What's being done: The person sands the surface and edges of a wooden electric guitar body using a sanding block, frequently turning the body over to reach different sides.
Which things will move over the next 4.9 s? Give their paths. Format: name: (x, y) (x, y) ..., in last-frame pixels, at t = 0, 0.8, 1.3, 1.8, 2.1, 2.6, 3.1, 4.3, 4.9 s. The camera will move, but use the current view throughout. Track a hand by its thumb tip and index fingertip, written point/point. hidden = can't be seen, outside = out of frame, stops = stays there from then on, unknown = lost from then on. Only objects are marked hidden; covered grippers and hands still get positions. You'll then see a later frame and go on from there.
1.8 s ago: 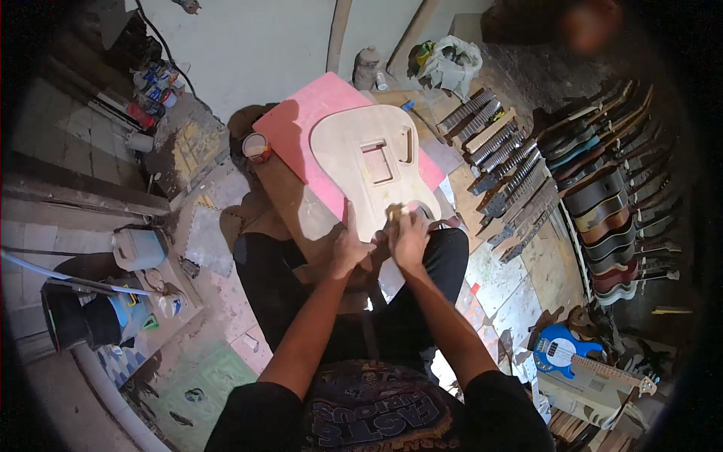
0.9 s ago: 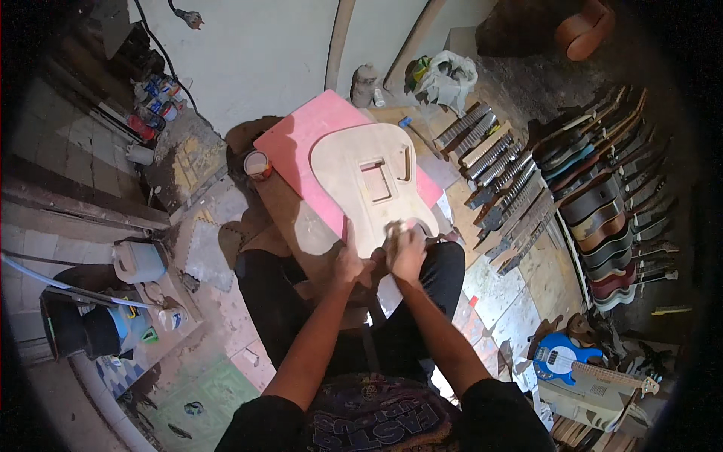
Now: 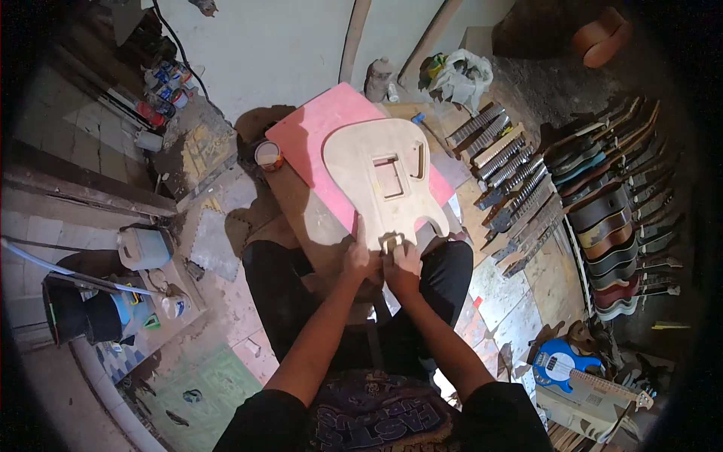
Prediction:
small sanding block: (394, 244) (419, 231) (415, 229) (415, 229) (414, 229) (415, 229) (414, 228) (408, 229) (395, 243)
left hand: (382, 257)/(354, 219) (384, 244)/(354, 218) (385, 242)/(354, 214) (379, 243)/(355, 216) (380, 242)/(355, 216) (382, 240)/(362, 227) (382, 241)/(361, 231) (375, 243)/(356, 221) (377, 245)/(357, 217)
right hand: (386, 259)/(396, 245) (410, 237)/(423, 227) (407, 237)/(420, 227) (406, 237)/(418, 226) (406, 238)/(419, 227) (406, 237)/(419, 225) (406, 237)/(418, 225) (396, 241)/(403, 222) (388, 259)/(387, 240)

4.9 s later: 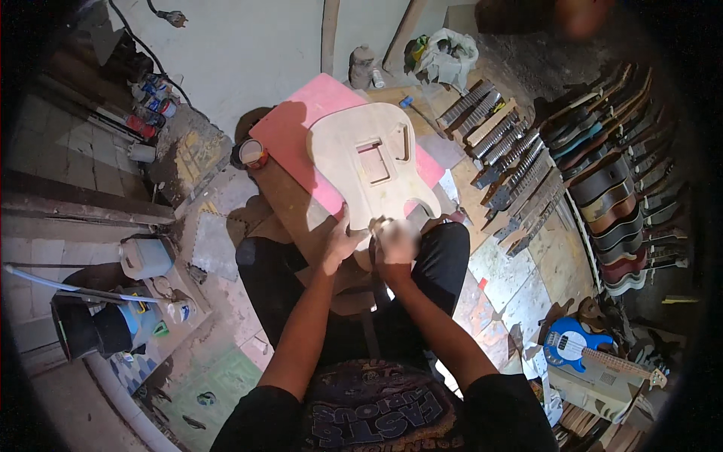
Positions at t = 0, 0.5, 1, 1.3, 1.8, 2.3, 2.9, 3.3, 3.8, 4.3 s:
unfinished wooden guitar body: (371, 165) (368, 165) (367, 164) (366, 164) (368, 164) (370, 165) (369, 165) (363, 166) (369, 165) (356, 169)
small sanding block: (385, 227) (388, 223) (389, 217) (384, 223) (411, 216) (411, 219) (385, 200) (403, 184) stops
left hand: (368, 231)/(346, 205) (368, 230)/(344, 203) (367, 232)/(343, 205) (365, 233)/(341, 204) (377, 224)/(342, 205) (377, 225)/(347, 207) (376, 244)/(353, 206) (373, 246)/(352, 211) (377, 247)/(369, 214) (332, 237)/(317, 206)
right hand: (379, 244)/(377, 225) (386, 238)/(384, 223) (383, 237)/(382, 223) (378, 241)/(378, 223) (406, 226)/(418, 209) (405, 227)/(416, 210) (383, 218)/(379, 202) (396, 200)/(397, 183) (397, 207)/(401, 193) (400, 196)/(406, 181)

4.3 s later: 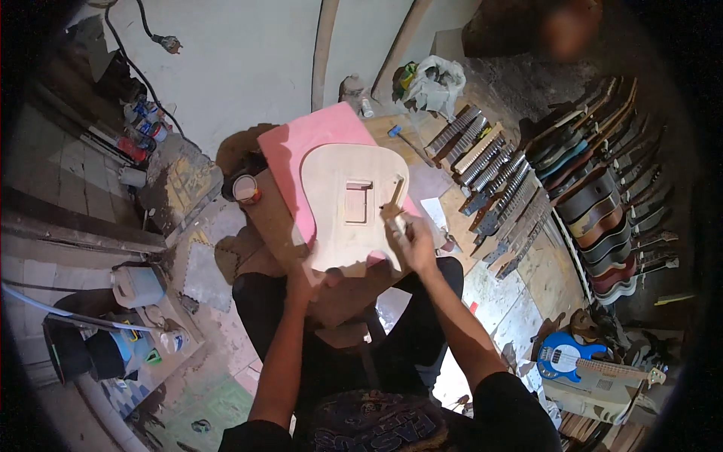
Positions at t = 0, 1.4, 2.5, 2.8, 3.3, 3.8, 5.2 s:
small sanding block: (400, 226) (381, 213) (377, 223) (380, 269) (417, 268) (407, 268) (406, 267)
left hand: (330, 272)/(314, 242) (354, 263)/(322, 219) (352, 259)/(317, 217) (352, 261)/(317, 220) (389, 277)/(378, 238) (386, 269)/(362, 234) (363, 258)/(340, 228)
right hand: (397, 233)/(403, 219) (379, 228)/(378, 213) (375, 239)/(377, 222) (379, 283)/(381, 267) (407, 275)/(420, 264) (400, 274)/(411, 263) (397, 272)/(409, 261)

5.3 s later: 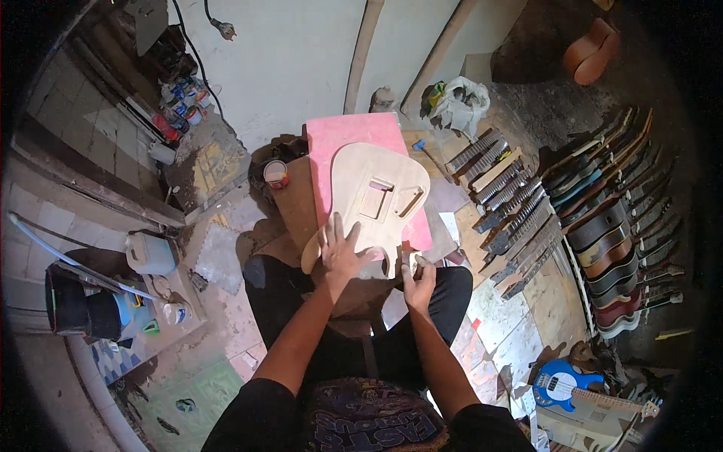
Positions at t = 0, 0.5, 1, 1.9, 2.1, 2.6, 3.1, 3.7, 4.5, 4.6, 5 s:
small sanding block: (413, 263) (416, 264) (400, 225) (402, 227) (387, 237) (405, 223) (407, 219) (415, 212) (394, 252) stops
left hand: (376, 254)/(360, 223) (374, 252)/(359, 225) (375, 274)/(363, 244) (380, 280)/(369, 245) (371, 283)/(370, 243) (376, 282)/(371, 246) (375, 280)/(370, 247) (377, 280)/(372, 244) (362, 262)/(353, 232) (370, 266)/(359, 233) (375, 264)/(357, 231)
right hand: (405, 268)/(417, 258) (408, 268)/(421, 259) (396, 231)/(404, 218) (399, 239)/(402, 230) (382, 248)/(385, 237) (399, 240)/(401, 229) (402, 229)/(407, 221) (406, 223)/(412, 213) (386, 264)/(398, 247) stops

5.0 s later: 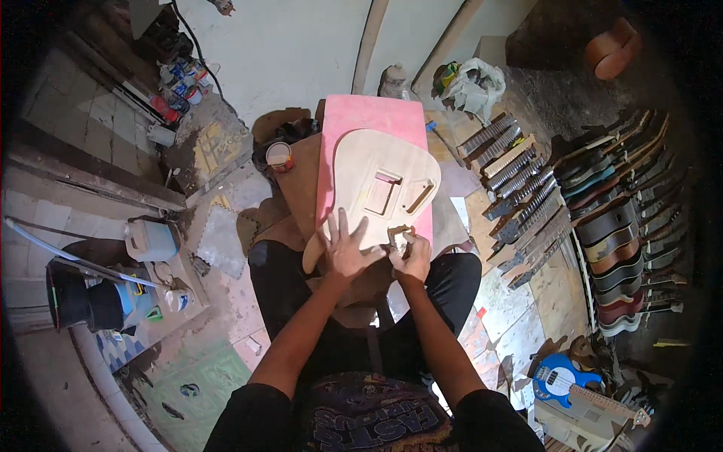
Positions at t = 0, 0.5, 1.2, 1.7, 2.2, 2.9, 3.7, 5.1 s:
unfinished wooden guitar body: (376, 197) (377, 197) (379, 195) (383, 190) (411, 195) (414, 199) (354, 209) (426, 161)
small sanding block: (402, 241) (404, 241) (404, 240) (409, 241) (421, 246) (428, 248) (392, 249) (391, 249)
left hand: (384, 253)/(366, 219) (385, 246)/(364, 215) (348, 243)/(328, 220) (334, 241)/(311, 236) (367, 251)/(346, 239) (384, 283)/(371, 243) (317, 227)/(319, 205) (417, 89)/(422, 65)
right hand: (394, 252)/(407, 235) (393, 251)/(408, 235) (395, 250)/(410, 234) (399, 248)/(415, 235) (412, 243)/(423, 241) (420, 242)/(429, 243) (382, 252)/(392, 242) (388, 246)/(396, 241)

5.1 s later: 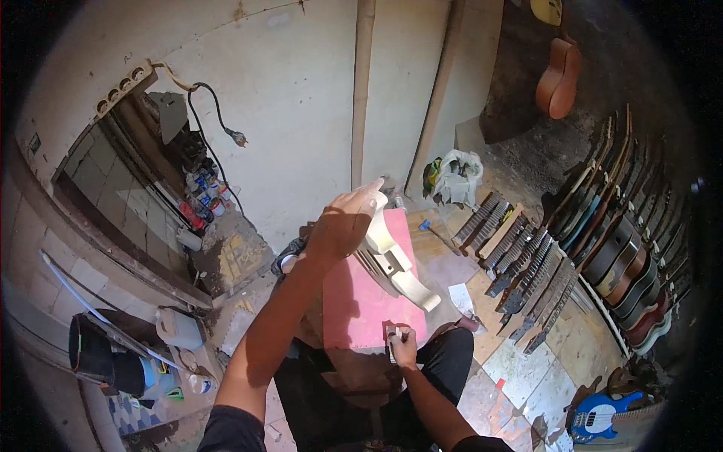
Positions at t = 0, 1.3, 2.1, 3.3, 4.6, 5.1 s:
unfinished wooden guitar body: (386, 255) (365, 294) (361, 297) (364, 300) (373, 280) (370, 280)
small sanding block: (394, 337) (439, 287) (438, 284) (449, 262) (411, 245) (413, 242)
left hand: (370, 206)/(375, 186) (418, 297)/(412, 269) (427, 289)/(412, 259) (432, 294)/(420, 263) (352, 231)/(339, 221) (350, 236)/(339, 219)
right hand: (391, 334)/(399, 330) (435, 299)/(449, 277) (434, 298)/(448, 273) (442, 276)/(454, 259) (400, 257)/(418, 242) (398, 255)/(415, 236)

